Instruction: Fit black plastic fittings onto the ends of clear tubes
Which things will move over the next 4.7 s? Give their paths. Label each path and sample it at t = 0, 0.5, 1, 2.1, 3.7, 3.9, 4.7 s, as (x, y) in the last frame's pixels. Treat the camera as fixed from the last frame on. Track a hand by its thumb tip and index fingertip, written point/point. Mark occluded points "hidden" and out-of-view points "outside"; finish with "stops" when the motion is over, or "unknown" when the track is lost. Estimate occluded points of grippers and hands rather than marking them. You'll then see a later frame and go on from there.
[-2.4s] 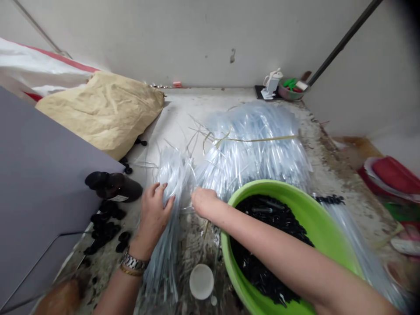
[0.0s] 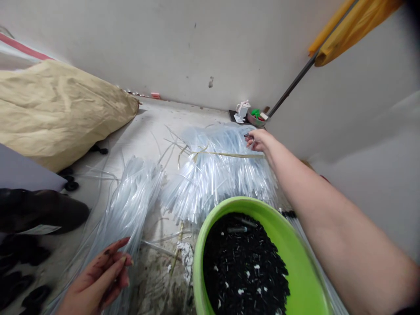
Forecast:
bunch of clear tubes: (252, 140) (260, 122) (263, 119) hidden hidden hidden outside
left hand: (133, 256)/(127, 241) (125, 259)/(126, 238) (88, 313)/(95, 277) unknown
right hand: (243, 132)/(243, 137) (244, 104)/(247, 109) (267, 79)/(259, 123) unknown

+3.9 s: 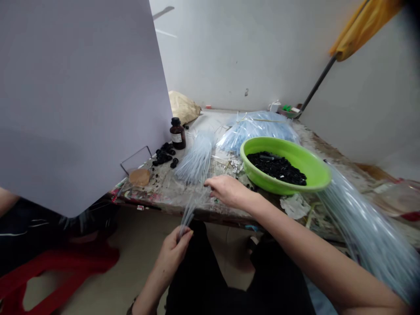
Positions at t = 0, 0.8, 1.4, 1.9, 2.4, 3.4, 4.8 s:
bunch of clear tubes: (186, 222) (173, 216) (163, 209) (147, 205) (145, 208) (203, 222) (203, 217)
few clear tubes: hidden (196, 147) (207, 119) (219, 74) (198, 210) (216, 214) hidden
left hand: (194, 231)/(190, 237) (182, 217)/(183, 223) (175, 205)/(175, 211) (163, 202)/(160, 204) (163, 207)/(162, 208) (210, 224)/(212, 230) (213, 218)/(213, 220)
right hand: (211, 194)/(205, 188) (197, 148)/(195, 150) (205, 120)/(204, 120) (222, 58)/(224, 60) (190, 192)/(193, 197) (213, 217)/(210, 217) (213, 242)/(205, 235)

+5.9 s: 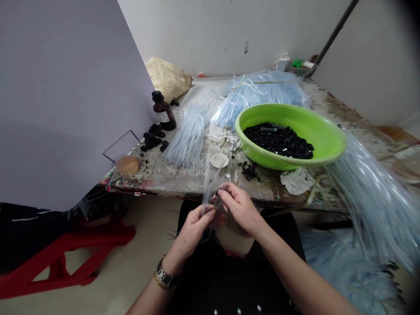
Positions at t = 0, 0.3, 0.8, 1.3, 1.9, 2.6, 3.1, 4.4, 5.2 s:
bunch of clear tubes: (207, 203) (197, 207) (208, 210) (204, 208) (205, 204) (207, 212) (210, 207) (214, 215) (223, 223)
left hand: (216, 211)/(219, 211) (209, 207)/(212, 209) (214, 220)/(215, 219) (210, 211)/(209, 215) (209, 205)/(209, 212) (206, 220)/(204, 232) (211, 216)/(219, 218) (221, 223)/(225, 225) (231, 239)/(234, 245)
right hand: (219, 191)/(218, 198) (230, 180)/(229, 184) (221, 187)/(222, 193) (224, 188)/(225, 194) (214, 199)/(213, 204) (224, 191)/(220, 189) (217, 198)/(215, 199) (216, 211)/(213, 212) (223, 221)/(221, 224)

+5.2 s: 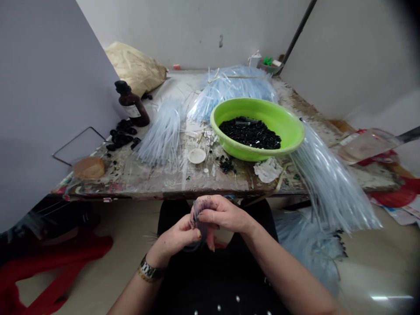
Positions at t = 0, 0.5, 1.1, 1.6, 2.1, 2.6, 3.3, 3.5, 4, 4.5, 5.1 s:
bunch of clear tubes: (197, 220) (191, 214) (186, 208) (189, 196) (190, 197) (189, 194) (182, 193) (184, 192) (182, 193) (179, 193) (179, 192)
black plastic fitting: hidden hidden hidden hidden hidden (235, 174) (213, 163) (210, 157) (203, 152) (197, 151) (194, 147)
right hand: (196, 218)/(195, 221) (235, 186)/(230, 177) (240, 172)/(237, 171) (235, 172)/(236, 171) (235, 170)/(233, 170) (236, 175)/(234, 175) (214, 166)/(216, 167) (210, 161)/(212, 161) (204, 154)/(205, 157) (198, 153)/(198, 157) (196, 149)/(195, 153)

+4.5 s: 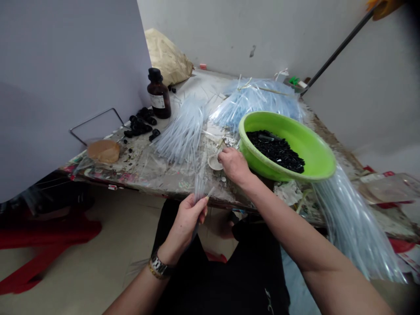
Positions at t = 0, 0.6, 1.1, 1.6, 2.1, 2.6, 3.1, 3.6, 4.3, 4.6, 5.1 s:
bunch of clear tubes: (198, 198) (199, 198) (206, 201) (209, 204) (210, 205) (214, 206) (219, 208) (221, 210) stops
black plastic fitting: (219, 156) (222, 153) (230, 186) (232, 193) (233, 195) (234, 200) (237, 204) (237, 206) (235, 206) (235, 206) (235, 210)
left hand: (209, 198)/(205, 208) (209, 197)/(205, 206) (216, 204)/(215, 204) (219, 207)/(219, 205) (219, 208)/(219, 207) (223, 210)/(222, 212) (229, 213)/(227, 219) (230, 217)/(229, 223) (230, 217)/(225, 225) (230, 216)/(226, 223) (233, 220)/(226, 226)
right hand: (221, 159)/(219, 163) (224, 155)/(221, 159) (233, 187)/(236, 191) (234, 195)/(236, 200) (235, 197)/(238, 202) (238, 201)/(240, 205) (242, 204)/(245, 211) (241, 210)/(245, 216) (239, 210)/(240, 214) (240, 209)/(238, 211) (236, 215)/(241, 221)

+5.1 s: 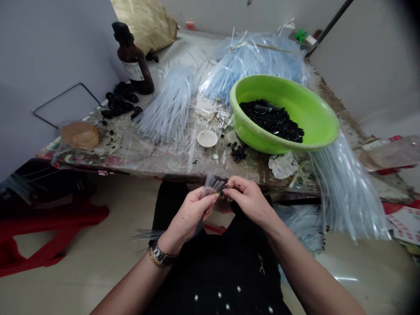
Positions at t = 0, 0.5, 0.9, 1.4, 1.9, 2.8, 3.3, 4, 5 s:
bunch of clear tubes: (210, 189) (207, 188) (209, 188) (203, 188) (202, 188) (194, 182) (189, 179) (185, 180) (188, 184)
black plastic fitting: (224, 186) (227, 180) (222, 179) (222, 178) (227, 177) (201, 173) (195, 170) hidden (197, 175)
black plastic fitting: hidden hidden hidden hidden hidden (238, 158) (228, 146) (205, 134) (215, 167)
left hand: (221, 195)/(215, 202) (217, 193)/(218, 197) (219, 194)/(220, 198) (215, 190)/(215, 193) (216, 190)/(213, 193) (207, 180)/(205, 186) (202, 179)/(201, 183) (198, 181)/(196, 186) (202, 182)/(200, 186)
right hand: (225, 191)/(230, 196) (228, 180)/(229, 186) (224, 177)/(223, 181) (224, 179)/(226, 184) (231, 178)/(228, 180) (241, 161)/(238, 164) (228, 148)/(226, 152) (208, 136)/(207, 141) (218, 168)/(219, 174)

